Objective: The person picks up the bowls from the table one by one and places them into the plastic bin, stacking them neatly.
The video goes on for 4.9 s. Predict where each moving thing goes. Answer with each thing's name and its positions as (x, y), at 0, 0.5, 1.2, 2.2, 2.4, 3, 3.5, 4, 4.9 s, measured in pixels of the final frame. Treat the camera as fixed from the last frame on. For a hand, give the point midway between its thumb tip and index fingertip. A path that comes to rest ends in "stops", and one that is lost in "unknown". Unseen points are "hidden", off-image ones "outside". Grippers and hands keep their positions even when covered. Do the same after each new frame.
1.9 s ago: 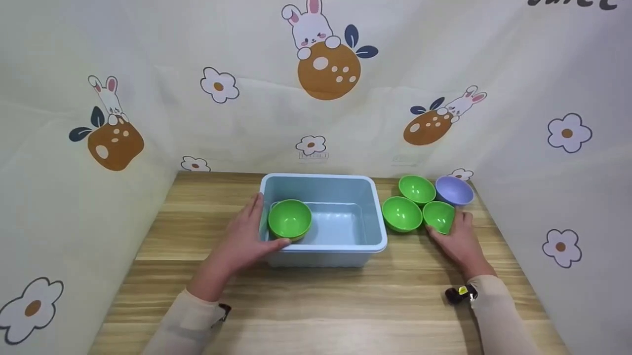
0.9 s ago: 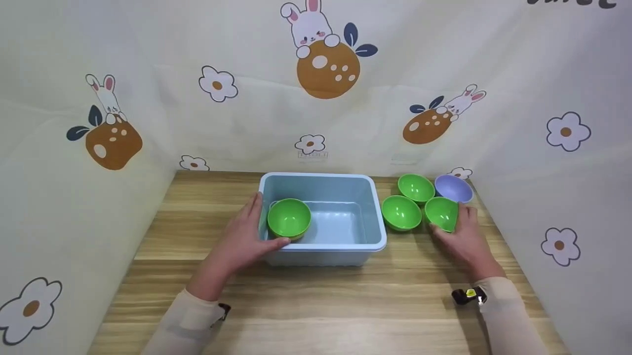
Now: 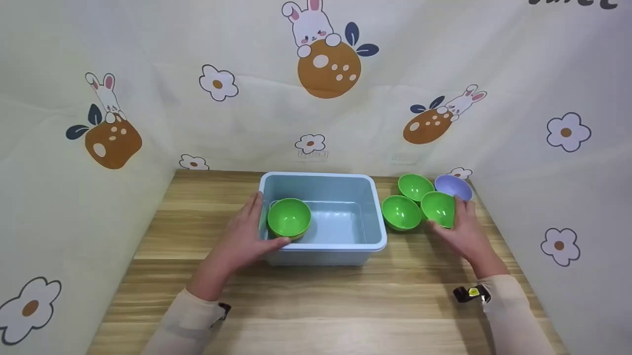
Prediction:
green plastic bowl: (438, 208) (435, 204) (422, 197) (396, 193) (387, 192) (367, 193) (350, 194) (330, 194) (310, 190)
right hand: (439, 211) (435, 206) (423, 199) (392, 196) (383, 195) (363, 195) (345, 196) (326, 195) (305, 192)

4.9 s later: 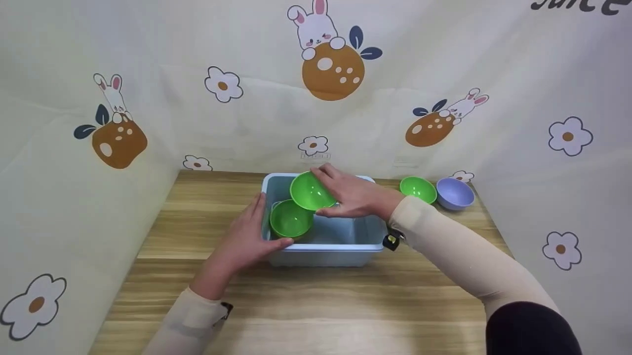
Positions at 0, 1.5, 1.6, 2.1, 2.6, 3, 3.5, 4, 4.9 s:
green plastic bowl: (313, 191) (293, 208) (291, 209) (290, 213) stops
right hand: (308, 193) (287, 210) (286, 211) (286, 215) (285, 218) (286, 220) (286, 220) (289, 214) (360, 192)

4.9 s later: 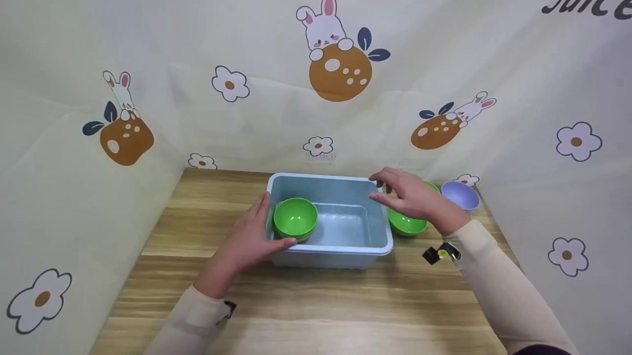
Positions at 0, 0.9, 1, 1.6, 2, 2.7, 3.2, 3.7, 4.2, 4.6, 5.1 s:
green plastic bowl: (407, 222) (407, 222) (407, 222) (407, 222) (408, 217) (405, 217) (405, 217) (406, 217) (408, 215) (411, 210) (414, 203)
right hand: (365, 194) (409, 211) (411, 211) (413, 213) (408, 219) (403, 216) (403, 217) (403, 217) (406, 216) (411, 210) (413, 203)

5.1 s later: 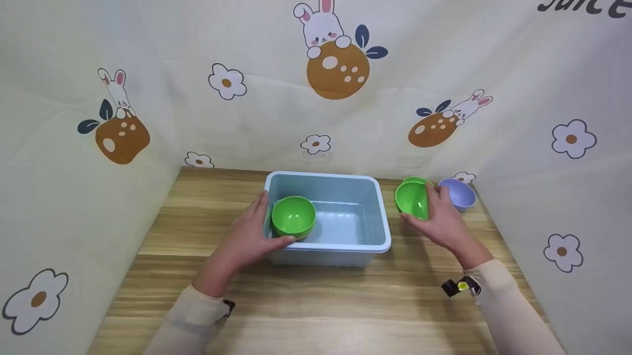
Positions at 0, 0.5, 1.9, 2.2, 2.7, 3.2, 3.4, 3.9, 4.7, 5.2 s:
green plastic bowl: (413, 199) (415, 196) (397, 189) (387, 189) (370, 190) (350, 191) (344, 192) (327, 193) (306, 195) (304, 194)
right hand: (411, 201) (413, 197) (390, 191) (381, 190) (363, 191) (344, 193) (337, 194) (319, 196) (299, 199) (295, 198)

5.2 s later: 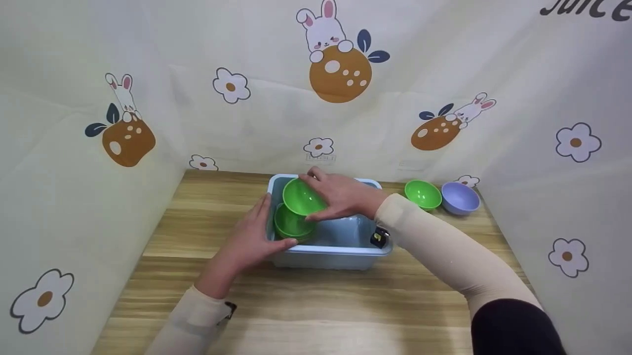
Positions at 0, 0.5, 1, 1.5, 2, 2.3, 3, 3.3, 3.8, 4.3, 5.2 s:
green plastic bowl: (306, 197) (301, 203) (297, 210) stops
right hand: (297, 201) (292, 207) (289, 214) (289, 217) (289, 219) (288, 220) (305, 191) (338, 184) (397, 189) (429, 197) (456, 199)

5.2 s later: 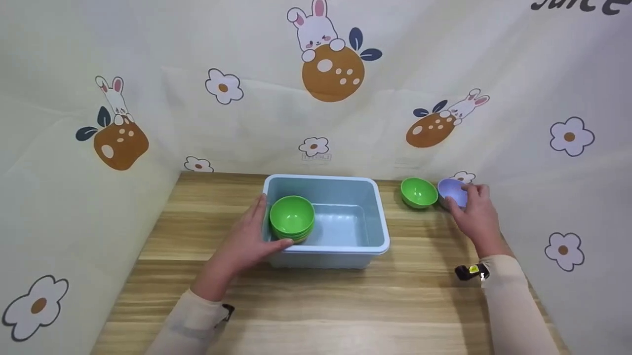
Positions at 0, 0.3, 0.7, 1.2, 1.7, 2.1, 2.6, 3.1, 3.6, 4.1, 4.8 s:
purple plastic bowl: (454, 193) (456, 194) (455, 193) (454, 191) (454, 192) (455, 191) (457, 191) (455, 189) (452, 190) (441, 190) (422, 190)
right hand: (452, 195) (456, 196) (455, 192) (453, 192) (453, 193) (452, 193) (455, 194) (454, 190) (450, 192) (440, 192) (419, 190)

